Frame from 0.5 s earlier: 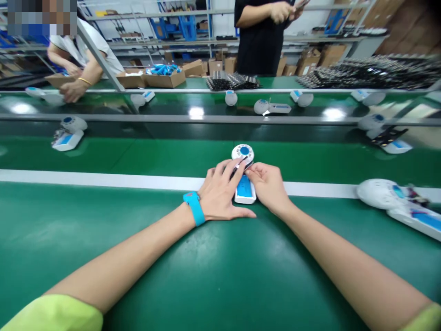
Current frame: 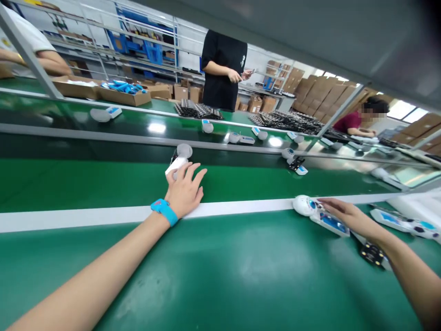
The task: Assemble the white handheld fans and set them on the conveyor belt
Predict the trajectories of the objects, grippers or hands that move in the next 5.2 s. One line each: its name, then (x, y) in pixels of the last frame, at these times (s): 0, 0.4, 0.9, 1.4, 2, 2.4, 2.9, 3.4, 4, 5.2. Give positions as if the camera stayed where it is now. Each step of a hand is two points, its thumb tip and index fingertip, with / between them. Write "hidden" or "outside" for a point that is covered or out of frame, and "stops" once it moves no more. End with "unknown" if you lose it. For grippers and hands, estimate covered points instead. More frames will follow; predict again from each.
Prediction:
white handheld fan with blue battery: (179, 161) (149, 164) stops
white handheld fan with blue battery: (312, 228) (317, 240) (212, 208) (228, 205) (228, 210) (231, 214) (233, 213) (235, 214) stops
left hand: (200, 187)/(207, 172) (203, 192)/(213, 183) (226, 200)/(216, 187) (222, 207)/(222, 195) (218, 210)/(227, 200) (224, 210)/(223, 210) (231, 214)/(233, 199) (231, 214)/(234, 199) (228, 214)/(237, 201) (237, 228)/(238, 200)

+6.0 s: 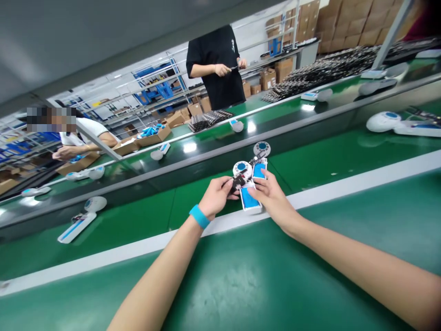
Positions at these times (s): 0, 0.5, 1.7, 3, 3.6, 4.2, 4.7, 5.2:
white handheld fan with blue battery: (247, 188) (245, 204) (257, 229) (267, 227) (264, 229) (263, 226) (263, 225) (257, 223)
left hand: (233, 179)/(238, 183) (228, 198)/(240, 191) (248, 213)/(252, 207) (246, 224)/(258, 207) (245, 228)/(256, 211) (242, 225)/(253, 207) (243, 226)/(255, 209) (247, 232)/(248, 208)
right hand: (252, 188)/(259, 169) (254, 209)/(248, 198) (250, 220)/(251, 228) (247, 220)/(254, 231) (246, 222)/(252, 231) (245, 220)/(255, 229) (247, 220)/(251, 229) (242, 217)/(247, 227)

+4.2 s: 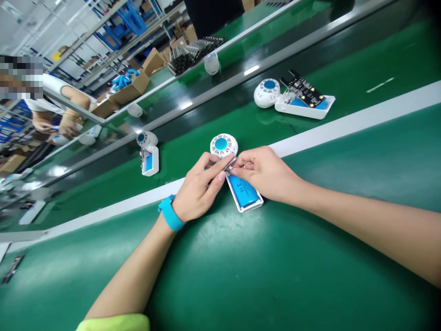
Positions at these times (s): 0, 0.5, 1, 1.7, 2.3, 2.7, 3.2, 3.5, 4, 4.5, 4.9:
white handheld fan with blue battery: (235, 173) (236, 172) (229, 170) (179, 148) (119, 160) stops
white handheld fan with blue battery: (294, 98) (294, 98) (294, 98) (222, 134) (222, 157) (219, 157) (237, 179) (235, 180) (239, 176) (240, 178) (221, 159)
left hand: (224, 175)/(237, 156) (226, 177)/(240, 158) (231, 182)/(233, 158) (214, 167)/(218, 166) (220, 163)/(216, 137) (219, 159)/(215, 138) (237, 171)/(234, 143) (237, 178)/(234, 154) (239, 178)/(241, 152) (245, 181)/(240, 154) (236, 167)/(224, 141)
right hand: (231, 170)/(241, 179) (232, 170)/(236, 179) (227, 168)/(232, 177) (232, 143)/(240, 111) (239, 175)/(233, 147) (236, 169)/(231, 148) (242, 172)/(248, 185) (239, 173)/(243, 187) (242, 170)/(249, 186) (246, 171)/(252, 186) (227, 156)/(236, 165)

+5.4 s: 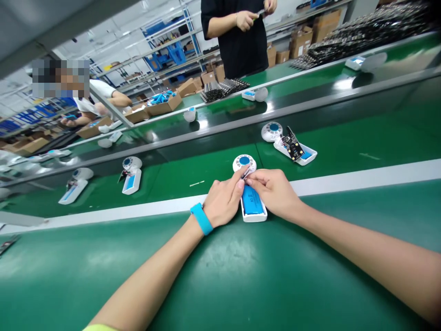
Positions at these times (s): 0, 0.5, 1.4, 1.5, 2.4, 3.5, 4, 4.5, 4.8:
white handheld fan with blue battery: (249, 188) (209, 155) (151, 175) stops
white handheld fan with blue battery: (289, 143) (289, 143) (255, 181) (253, 184) (261, 183) (262, 187) (265, 187) stops
left hand: (244, 180)/(248, 168) (204, 156)/(191, 143) (246, 185)/(245, 161) (248, 184)/(249, 164) (239, 174)/(256, 171) (251, 192)/(266, 175) (261, 200)/(263, 179) (251, 192)/(260, 175) (247, 192)/(259, 178)
right hand: (248, 180)/(253, 192) (288, 146)/(285, 135) (267, 193)/(257, 180) (265, 195)/(256, 184) (260, 178)/(258, 187) (258, 182)/(261, 194) (262, 182)/(263, 193) stops

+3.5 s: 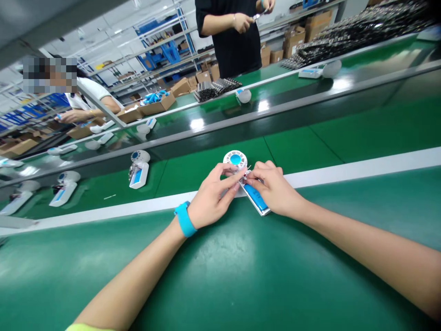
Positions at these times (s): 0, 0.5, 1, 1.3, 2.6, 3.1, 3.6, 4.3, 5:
white handheld fan with blue battery: (246, 182) (249, 182) (251, 181) (251, 181) (207, 140) (46, 171) stops
white handheld fan with blue battery: hidden hidden hidden hidden outside (256, 185) (265, 191) (262, 195) (264, 197)
left hand: (239, 188)/(253, 171) (248, 195)/(250, 175) (239, 188)/(248, 172) (235, 188)/(247, 174) (228, 161)/(234, 160) (256, 182)/(252, 164) (255, 192)/(259, 166) (260, 191)/(262, 168) (258, 195)/(272, 181)
right hand: (247, 178)/(250, 190) (250, 178)/(252, 189) (248, 178)/(252, 190) (248, 178)/(253, 188) outside (260, 195)/(266, 164) (266, 203)/(268, 176) (264, 194)/(261, 198) (266, 191)/(263, 198)

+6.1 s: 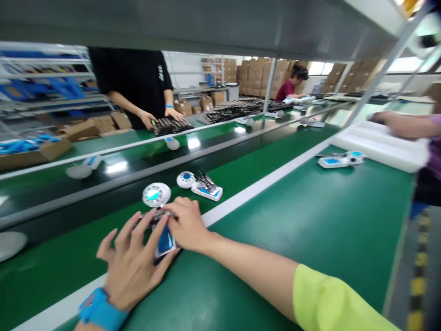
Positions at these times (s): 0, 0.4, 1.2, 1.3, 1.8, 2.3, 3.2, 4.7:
white handheld fan with blue battery: (161, 219) outside stops
white handheld fan with blue battery: (200, 185) (190, 195) (169, 211) (170, 211) (179, 222) (182, 226) (185, 228) (184, 231)
left hand: (176, 244)/(170, 212) (168, 211)/(164, 201) (165, 217)/(165, 199) (166, 217)/(166, 202) (168, 227)/(177, 208) (177, 222)/(175, 209) (176, 234)/(181, 216) (172, 238)/(182, 219)
right hand: (173, 214)/(166, 212) (196, 198)/(195, 189) (187, 204)/(185, 198) (181, 213)/(183, 197) (185, 235)/(180, 205) (189, 231)/(183, 224) (185, 224)/(187, 236) (182, 226)/(186, 237)

